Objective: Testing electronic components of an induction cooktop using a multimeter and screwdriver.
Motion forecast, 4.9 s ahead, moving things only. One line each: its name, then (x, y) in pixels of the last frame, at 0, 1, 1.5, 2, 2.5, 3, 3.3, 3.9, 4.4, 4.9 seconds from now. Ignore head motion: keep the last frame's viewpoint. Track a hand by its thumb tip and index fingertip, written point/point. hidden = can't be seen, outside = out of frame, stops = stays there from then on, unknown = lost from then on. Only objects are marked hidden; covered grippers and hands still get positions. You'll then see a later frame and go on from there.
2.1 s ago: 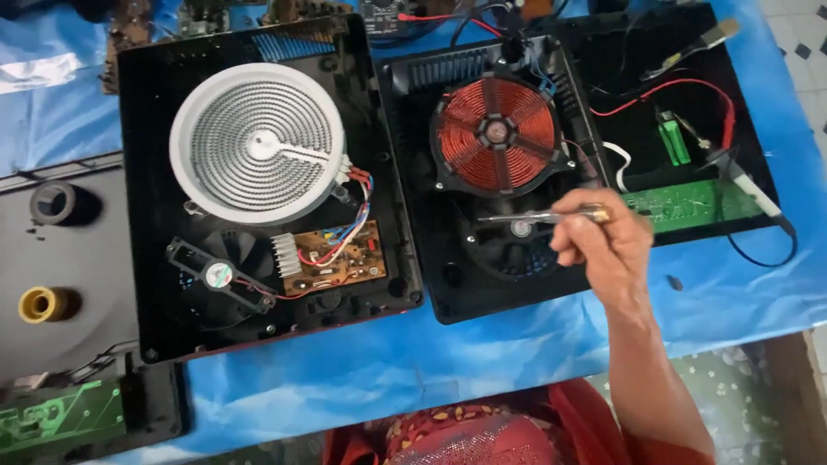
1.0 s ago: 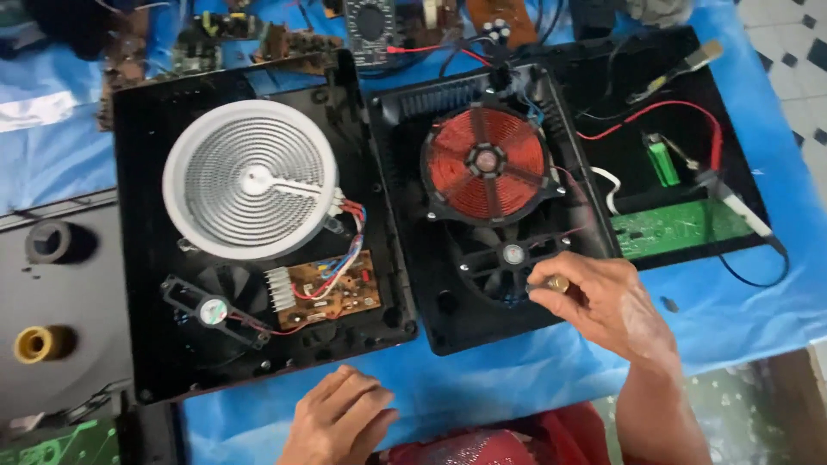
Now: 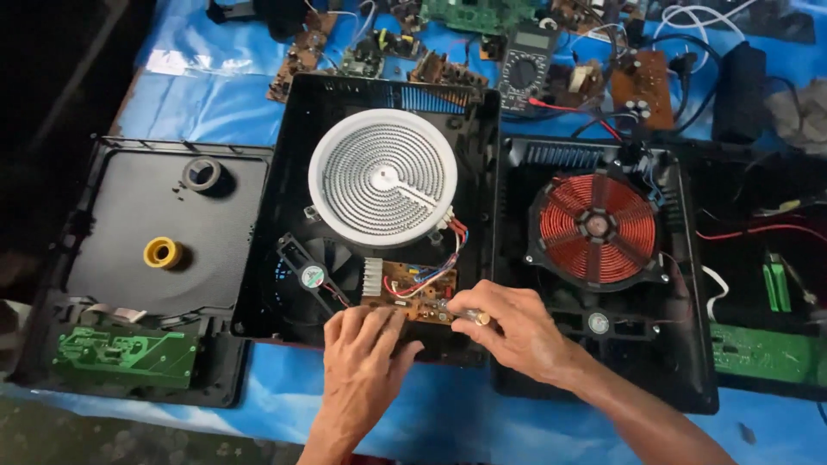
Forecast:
clear-handled tester screwdriver: (452, 311) (434, 302) (451, 284) (471, 312) (472, 312) (467, 323) (465, 309) (436, 315) (378, 275) (313, 231)
left hand: (418, 343)/(405, 309) (411, 354)/(401, 335) (413, 355)/(401, 333) (417, 377)/(415, 369) (410, 373)/(410, 365) (409, 369)/(408, 364) (407, 371)/(405, 363) (383, 356)/(384, 348) (283, 258)/(263, 229) (276, 246)/(263, 240)
right hand: (457, 327)/(456, 307) (437, 315)/(438, 296) (454, 292)/(458, 274) (457, 319)/(464, 313) (461, 314)/(468, 309) (457, 329)/(460, 319) (453, 326)/(455, 314) (440, 327)/(440, 314) (440, 330)/(435, 320) (321, 235)/(304, 216)

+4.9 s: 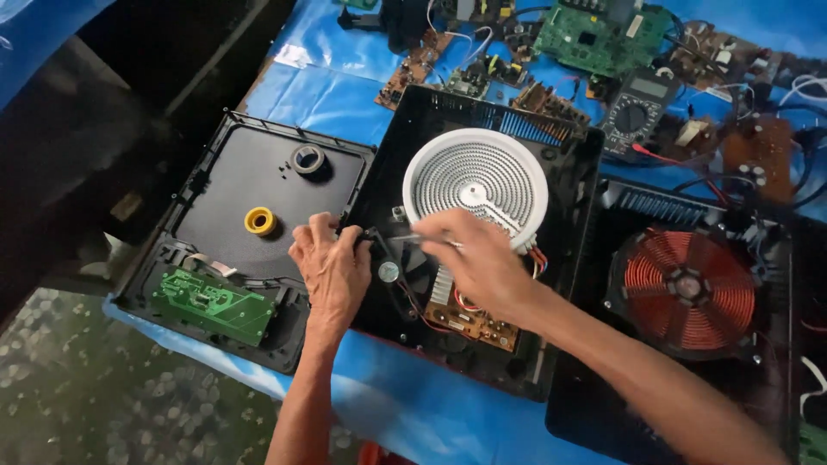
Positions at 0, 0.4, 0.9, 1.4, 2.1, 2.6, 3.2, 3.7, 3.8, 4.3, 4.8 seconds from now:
clear-handled tester screwdriver: (420, 239) (396, 224) (393, 221) (367, 214) (357, 209) (349, 206) (348, 211) (355, 203) stops
left hand: (366, 245)/(358, 237) (368, 247)/(363, 232) (368, 236)/(366, 232) (371, 239)/(360, 239) (366, 220)/(365, 217) (366, 224)/(365, 235) (365, 224)/(354, 232) (362, 219)/(359, 230) (363, 220)/(359, 229) (359, 216)/(358, 224) (363, 222)/(360, 225)
right hand: (425, 244)/(415, 224) (386, 229)/(385, 214) (385, 225)/(385, 211) (355, 214)/(368, 199) (350, 213)/(348, 200) (337, 220)/(346, 201) (339, 219)/(343, 207) (332, 223)/(341, 198) (330, 220)/(352, 185) (323, 219)/(319, 208) (343, 204)/(325, 177)

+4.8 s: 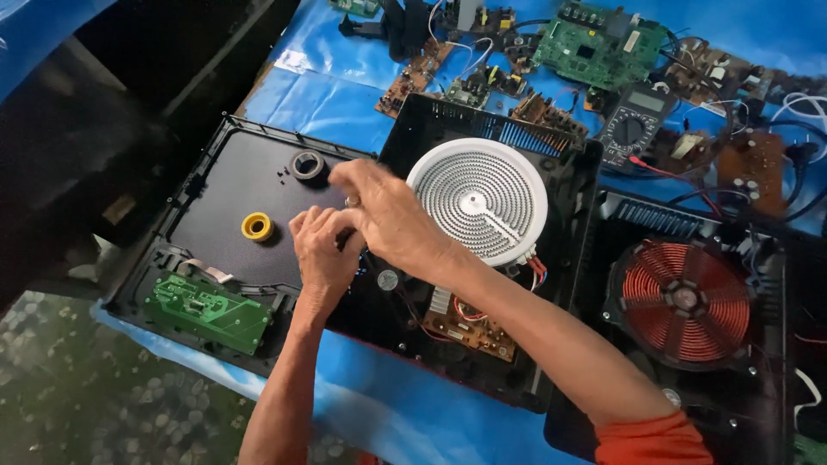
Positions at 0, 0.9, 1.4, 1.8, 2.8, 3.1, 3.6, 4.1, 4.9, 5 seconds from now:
clear-handled tester screwdriver: (353, 204) hidden hidden hidden (462, 206) (476, 226) (468, 236) (416, 275) (411, 311) (411, 312)
left hand: (363, 227)/(360, 231) (369, 243)/(359, 239) (367, 238)/(359, 240) (368, 241)/(361, 240) (306, 218)/(299, 222) (313, 229)/(307, 230) (301, 211)/(299, 207) (413, 292)/(411, 293) (410, 315)/(409, 312) (409, 317)/(411, 306)
right hand: (345, 208)/(328, 181) (350, 200)/(338, 184) (347, 203)/(330, 188) (356, 204)/(347, 179) (486, 192)/(475, 184) (497, 224)/(491, 214) (488, 235)/(477, 218) (407, 288)/(414, 247) (406, 324)/(395, 304) (406, 324)/(396, 303)

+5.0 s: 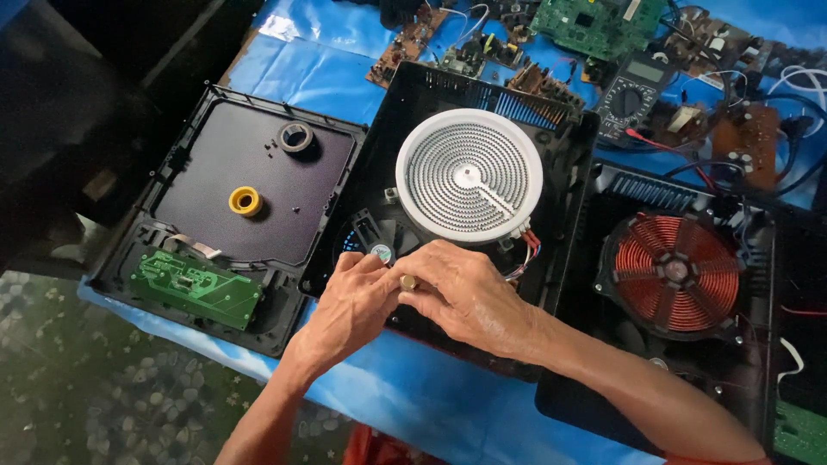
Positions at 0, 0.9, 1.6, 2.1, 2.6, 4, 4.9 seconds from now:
left hand: (403, 290)/(406, 279) (406, 293)/(397, 295) (398, 309)/(399, 300) unknown
right hand: (401, 295)/(391, 273) (394, 303)/(384, 280) (409, 304)/(393, 295) (384, 288)/(369, 276) (404, 331)/(381, 306) (380, 301)/(362, 282) (372, 310)/(359, 287)

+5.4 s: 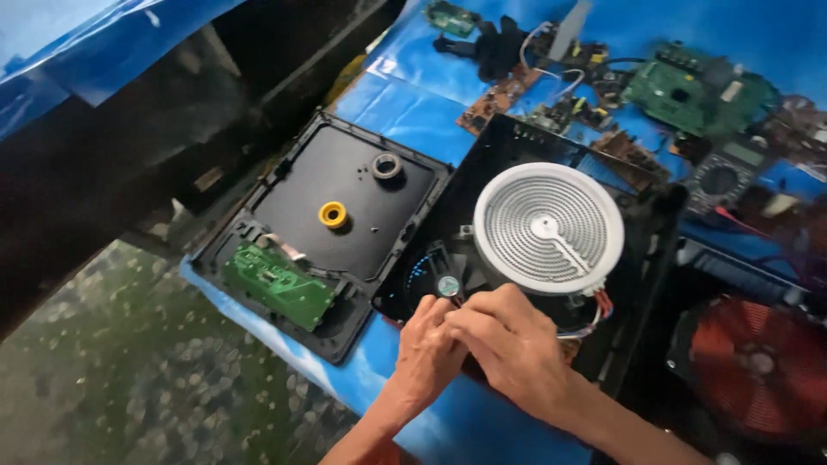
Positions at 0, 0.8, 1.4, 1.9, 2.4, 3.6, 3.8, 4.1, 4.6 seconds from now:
clear-handled tester screwdriver: hidden (525, 322) (574, 321) (593, 325) (577, 360) (631, 391) (637, 392) (637, 397) (680, 394)
black cooling fan with bracket: (447, 285) (447, 285) (447, 285) (447, 285) (447, 285) (452, 295) (454, 294) (453, 295) (460, 300)
left hand: (465, 328)/(463, 325) (443, 308)/(442, 310) (370, 228)/(369, 229) (369, 227)/(369, 222) (453, 322)/(456, 298) (468, 347)/(485, 308) (477, 345)/(484, 307) (474, 353)/(484, 308) (474, 360)/(496, 319)
right hand: (454, 330)/(449, 317) (538, 335)/(545, 323) (604, 326)/(619, 303) (620, 337)/(644, 319) (601, 391)/(626, 386) (649, 414)/(669, 404) (652, 401)/(669, 399) (653, 408)/(670, 407) (706, 424)/(736, 416)

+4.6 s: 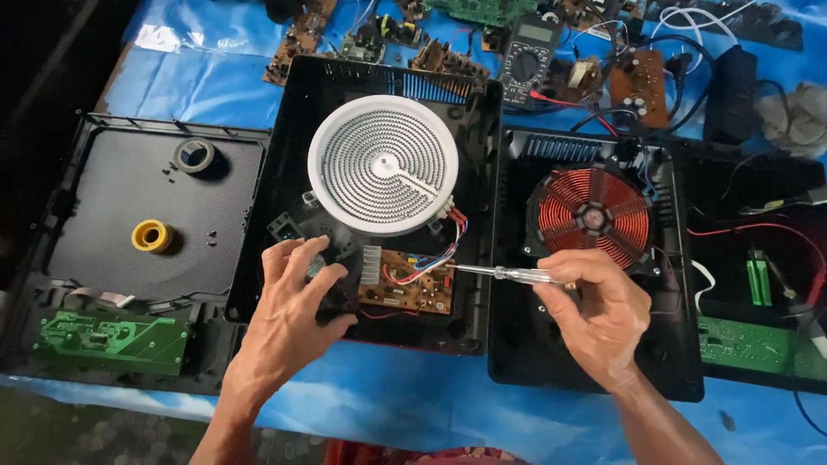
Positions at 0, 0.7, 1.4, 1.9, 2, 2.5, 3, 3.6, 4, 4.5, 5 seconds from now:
clear-handled tester screwdriver: (514, 274) (539, 281) (540, 285) (541, 271) (539, 267) (525, 263) (512, 261) (527, 264) (523, 255) (513, 257) (487, 248)
black cooling fan with bracket: (314, 266) (354, 314) (360, 306) (357, 306) (360, 304) (353, 304) stops
left hand: (344, 320)/(345, 273) (407, 362)/(394, 314) (417, 342)/(415, 329) (429, 355)/(427, 332) (424, 342)/(417, 322) (435, 301)/(437, 269) (439, 312)/(433, 284) (450, 306)/(439, 275) (451, 304)/(443, 276) (450, 303)/(442, 277) (443, 305)/(433, 274)
right hand: (539, 290)/(555, 274) (563, 293)/(594, 266) (559, 298)/(591, 269) (563, 289)/(590, 268) (561, 287)/(586, 268) (539, 283)/(556, 265) (531, 282)/(542, 268) (540, 267)/(553, 259) (541, 258)/(547, 254) (524, 261)/(532, 255) (507, 250)/(511, 238)

